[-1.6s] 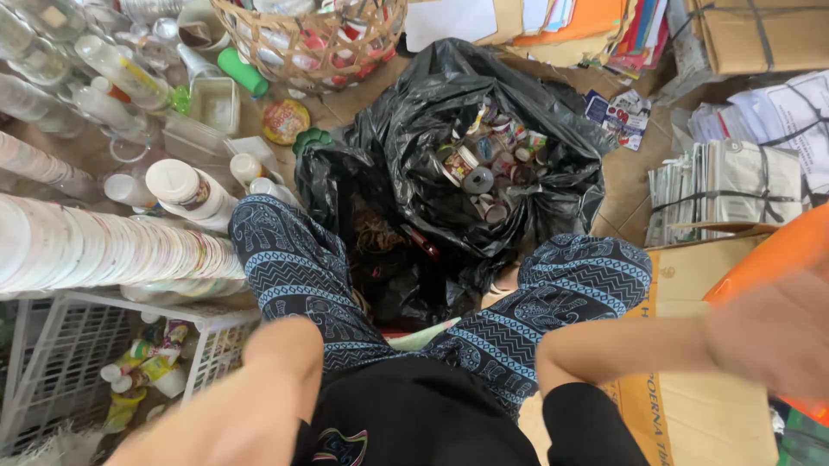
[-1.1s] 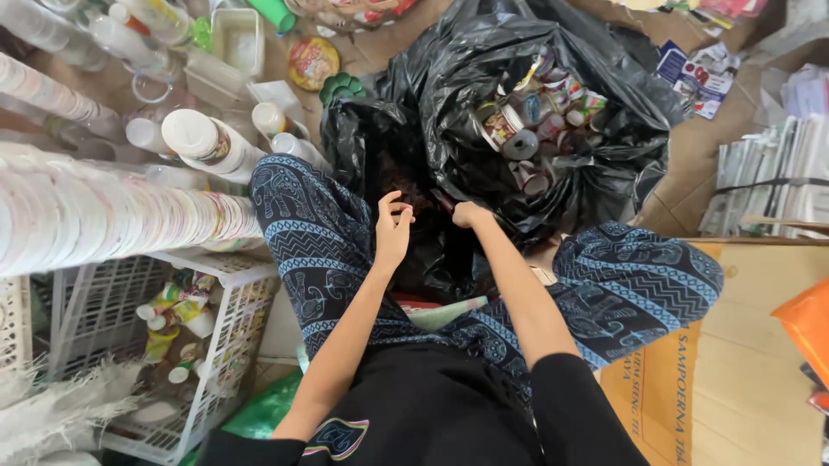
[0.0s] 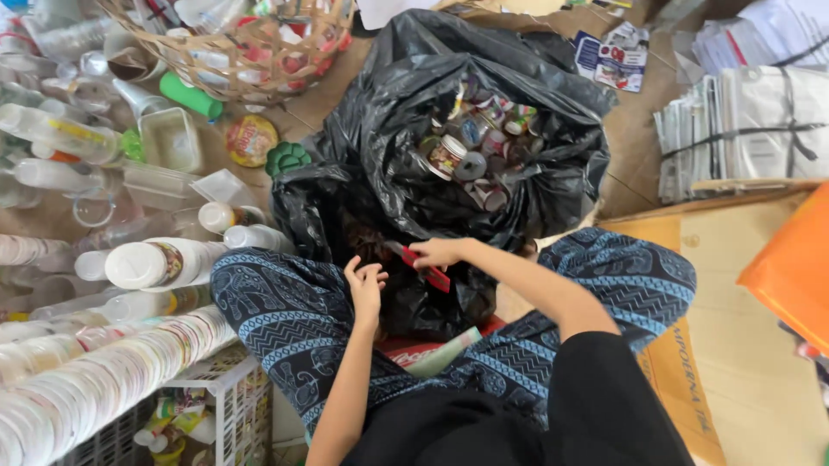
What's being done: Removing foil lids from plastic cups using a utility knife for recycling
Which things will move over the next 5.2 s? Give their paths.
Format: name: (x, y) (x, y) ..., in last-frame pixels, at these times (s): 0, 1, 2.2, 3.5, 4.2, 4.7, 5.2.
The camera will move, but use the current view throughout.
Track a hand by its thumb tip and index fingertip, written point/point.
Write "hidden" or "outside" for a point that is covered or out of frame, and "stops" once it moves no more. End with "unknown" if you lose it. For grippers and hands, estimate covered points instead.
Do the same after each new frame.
red utility knife: (422, 265) (503, 233) (350, 424) (334, 434) outside outside outside
purple and white Ale-ale plastic cup: (487, 195) hidden (358, 259) (293, 299) (283, 329) (305, 324) (316, 313)
left hand: (375, 269)/(358, 260) (375, 309)/(358, 301) (308, 350)/(334, 301) (217, 368)/(254, 312) outside/(210, 364) (225, 465)/(238, 371) (233, 421)/(251, 350)
right hand: (414, 263)/(410, 251) (488, 226)/(499, 232) (329, 416)/(366, 409) (335, 392)/(349, 377) outside/(286, 450) outside/(299, 418) (335, 449)/(297, 418)

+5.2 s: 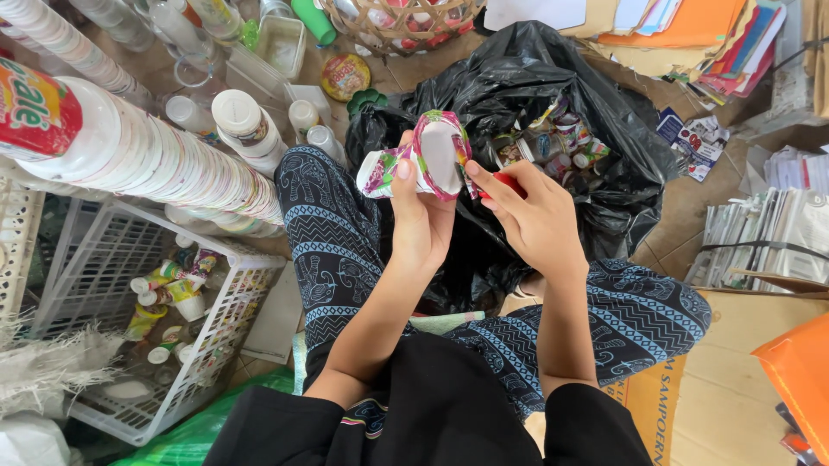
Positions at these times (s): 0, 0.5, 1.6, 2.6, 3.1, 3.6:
red utility knife: (499, 185) (493, 176) (469, 153) (453, 189) (456, 151) (522, 215)
purple and white Ale-ale plastic cup: (414, 163) (413, 158) (405, 165) (395, 172) (379, 188) (429, 170)
left hand: (400, 161)/(409, 129) (399, 149)/(403, 127) (396, 161)/(401, 144) (366, 165)/(408, 131) (414, 221)/(386, 132) (496, 182)/(379, 74)
right hand: (486, 198)/(466, 164) (482, 186)/(461, 153) (485, 152)/(480, 120) (443, 195)/(454, 199) (456, 161)/(450, 146) (522, 230)/(532, 192)

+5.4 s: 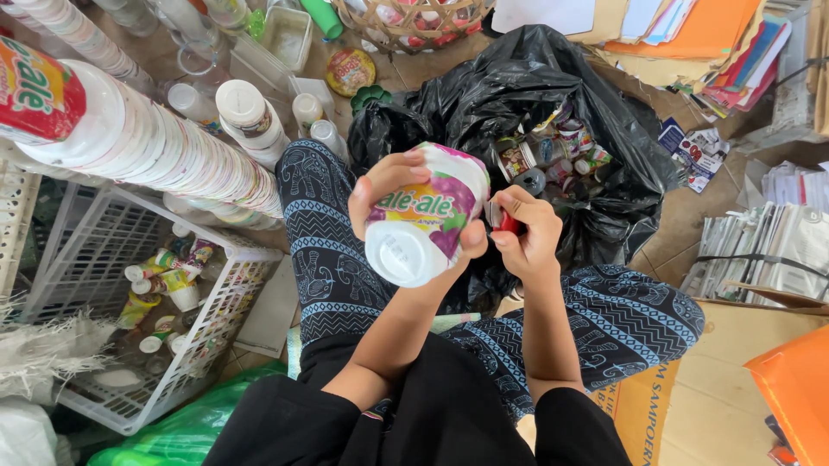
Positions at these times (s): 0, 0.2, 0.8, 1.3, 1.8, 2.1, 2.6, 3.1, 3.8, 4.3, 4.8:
red utility knife: (503, 219) (505, 216) (502, 213) (497, 217) (506, 209) (516, 211) (512, 220) (515, 223) (519, 227) (511, 240) (506, 230)
purple and white Ale-ale plastic cup: (426, 211) (430, 211) (417, 190) (407, 181) (420, 184) (427, 185) (430, 182) (460, 202) (441, 182) (439, 190) (433, 175)
left hand: (498, 231)/(356, 181) (501, 231)/(363, 179) (467, 211)/(362, 140) (415, 183)/(363, 128) (429, 186)/(373, 130) (436, 190)/(382, 123) (430, 180)/(395, 121) (460, 210)/(408, 132) (453, 191)/(381, 117) (438, 203)/(411, 135) (428, 187)/(397, 127)
right hand: (496, 240)/(490, 199) (496, 233)/(491, 194) (487, 229)/(491, 190) (479, 230)/(491, 195) (485, 220)/(498, 185) (497, 227)/(506, 190) (496, 237)/(505, 196) (488, 220)/(496, 192) (513, 253)/(494, 226) (494, 260)/(492, 215) (491, 246)/(492, 217)

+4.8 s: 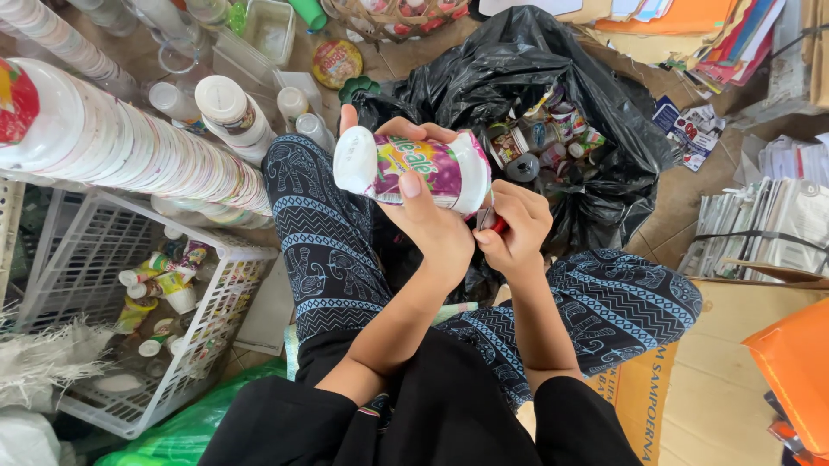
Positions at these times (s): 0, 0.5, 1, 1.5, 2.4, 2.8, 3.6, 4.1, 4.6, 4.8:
red utility knife: (494, 221) (502, 216) (506, 208) (513, 211) (525, 215) (525, 213) (533, 210) (540, 211) stops
purple and white Ale-ale plastic cup: (413, 168) (427, 164) (423, 159) (445, 173) (445, 189) (441, 189) (452, 185) (460, 185) (467, 188) (480, 198)
left hand: (407, 180)/(375, 120) (420, 166)/(398, 112) (416, 163)/(404, 112) (452, 187)/(390, 105) (472, 207)/(405, 150) (459, 202)/(371, 127) (467, 192)/(389, 112) (487, 196)/(398, 98) (498, 205)/(412, 96) (509, 217)/(426, 104)
right hand: (478, 237)/(479, 208) (485, 228)/(487, 206) (487, 214)/(493, 200) (492, 207)/(495, 204) (511, 234)/(503, 201) (514, 231)/(505, 204) (521, 224)/(509, 187) (531, 221)/(518, 187) (537, 218)/(521, 191) (547, 219)/(528, 197)

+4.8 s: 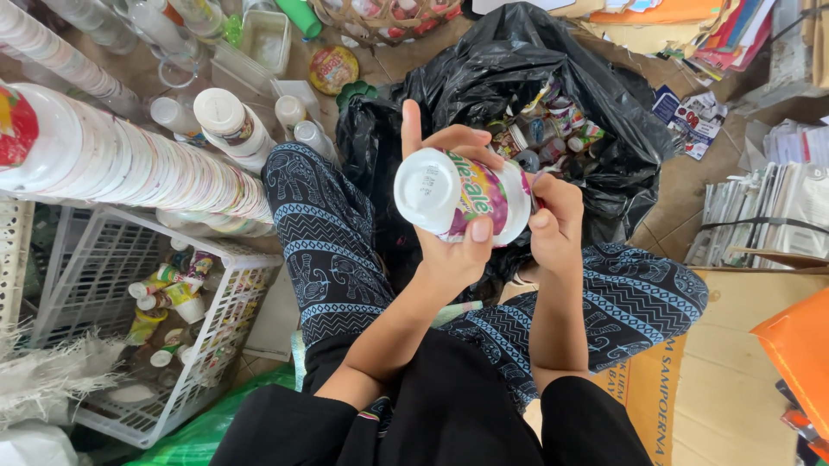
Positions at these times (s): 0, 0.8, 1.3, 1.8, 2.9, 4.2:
purple and white Ale-ale plastic cup: (462, 197) (461, 188) (454, 188) (462, 206) (454, 193) (442, 186)
left hand: (490, 214)/(407, 106) (488, 200)/(418, 99) (483, 205)/(406, 98) (485, 217)/(399, 118) (473, 202)/(393, 112) (469, 205)/(393, 118)

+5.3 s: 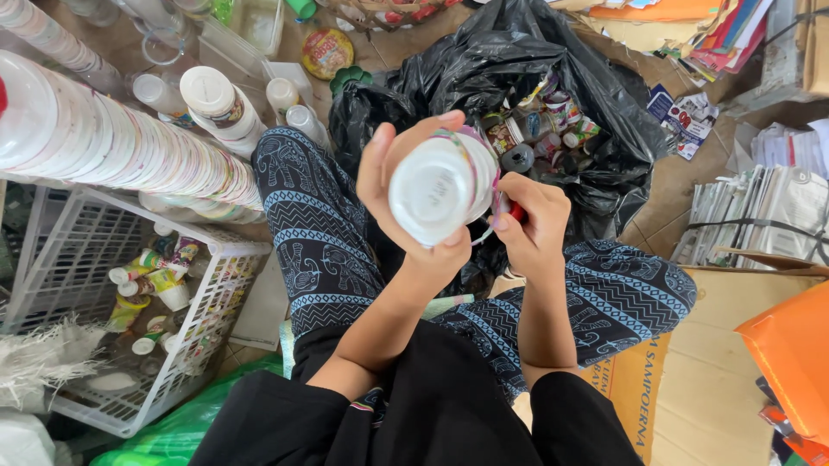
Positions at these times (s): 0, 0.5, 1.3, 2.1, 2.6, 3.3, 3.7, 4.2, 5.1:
purple and white Ale-ale plastic cup: (444, 184) (476, 189) (458, 179) (434, 175) (420, 166) (415, 147) (433, 172) (442, 181) (440, 184)
purple foil lid rim strip: (495, 207) (521, 194) (518, 193) (506, 213) hidden hidden hidden hidden hidden
left hand: (465, 213)/(383, 129) (509, 210)/(385, 127) (481, 209)/(369, 123) (452, 210)/(356, 120) (427, 204)/(359, 107) (436, 176)/(355, 95) (450, 205)/(375, 114) (458, 219)/(382, 115) (453, 222)/(386, 127)
right hand: (491, 215)/(491, 192) (510, 210)/(508, 186) (497, 204)/(500, 183) (513, 202)/(500, 165) (510, 162)/(503, 127) (490, 156)/(483, 116) (506, 216)/(492, 186) (511, 229)/(503, 205) (504, 232)/(501, 207)

